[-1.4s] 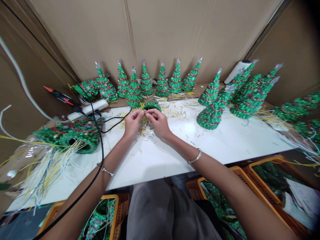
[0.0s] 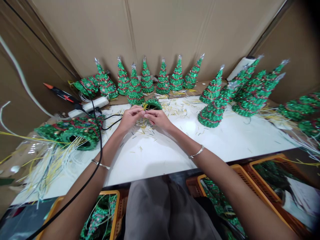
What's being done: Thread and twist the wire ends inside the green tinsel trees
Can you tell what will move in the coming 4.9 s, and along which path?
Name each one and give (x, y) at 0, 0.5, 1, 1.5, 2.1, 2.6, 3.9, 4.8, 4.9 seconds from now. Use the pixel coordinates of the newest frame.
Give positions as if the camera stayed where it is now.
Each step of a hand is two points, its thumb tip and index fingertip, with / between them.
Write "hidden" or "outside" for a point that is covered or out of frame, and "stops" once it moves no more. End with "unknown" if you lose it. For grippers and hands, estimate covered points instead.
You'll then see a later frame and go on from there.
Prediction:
bundle of yellow wires: (145, 109) (145, 108) (143, 108) (143, 109) (141, 107) stops
left hand: (146, 112)/(145, 113) (146, 113)/(147, 113) (144, 112)/(145, 114) (144, 113)/(144, 114) (141, 110)/(142, 111) stops
right hand: (143, 115)/(142, 116) (147, 113)/(145, 116) (145, 114)/(147, 119) (146, 117)/(147, 120) (149, 108)/(148, 108) (145, 111)/(146, 113) (146, 108)/(146, 107) (143, 112)/(141, 111) (144, 109)/(143, 109)

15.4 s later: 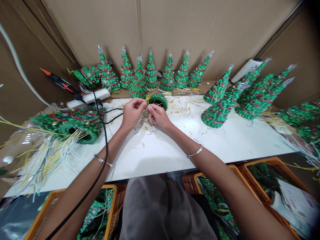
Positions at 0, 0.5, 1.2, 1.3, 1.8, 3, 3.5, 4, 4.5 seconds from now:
left hand: (147, 103)/(146, 103) (146, 103)/(145, 104) (146, 102)/(144, 103) (146, 102)/(144, 103) (146, 101)/(143, 103) (147, 102)/(144, 104) (156, 110)/(154, 108) (188, 142)/(185, 140) (182, 141)/(183, 139)

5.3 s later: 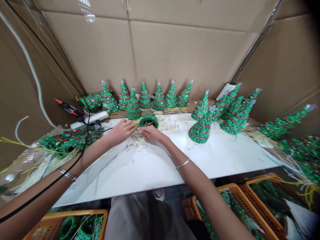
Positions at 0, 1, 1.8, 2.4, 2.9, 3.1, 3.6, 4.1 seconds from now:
left hand: (132, 131)/(136, 131) (130, 132)/(131, 135) (132, 130)/(134, 132) (141, 124)/(140, 125) (139, 125)/(138, 125) (139, 124)/(138, 126) (136, 121)/(136, 123) (133, 123)/(133, 123)
right hand: (141, 132)/(141, 137) (141, 122)/(137, 121) (138, 131)/(138, 136) (140, 125)/(140, 130) stops

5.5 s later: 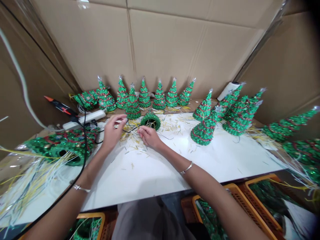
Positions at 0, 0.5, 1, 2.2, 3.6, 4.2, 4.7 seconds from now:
bundle of yellow wires: (136, 127) (138, 128) (134, 127) (132, 130) stops
left hand: (125, 120)/(126, 117) (137, 130)/(138, 126) (130, 123)/(129, 125) (131, 127)/(131, 126) (133, 130)/(133, 131) (135, 132)/(135, 132) (133, 130)/(133, 131)
right hand: (138, 128)/(138, 134) (138, 129)/(140, 136) (138, 131)/(138, 137) (138, 132)/(140, 139) stops

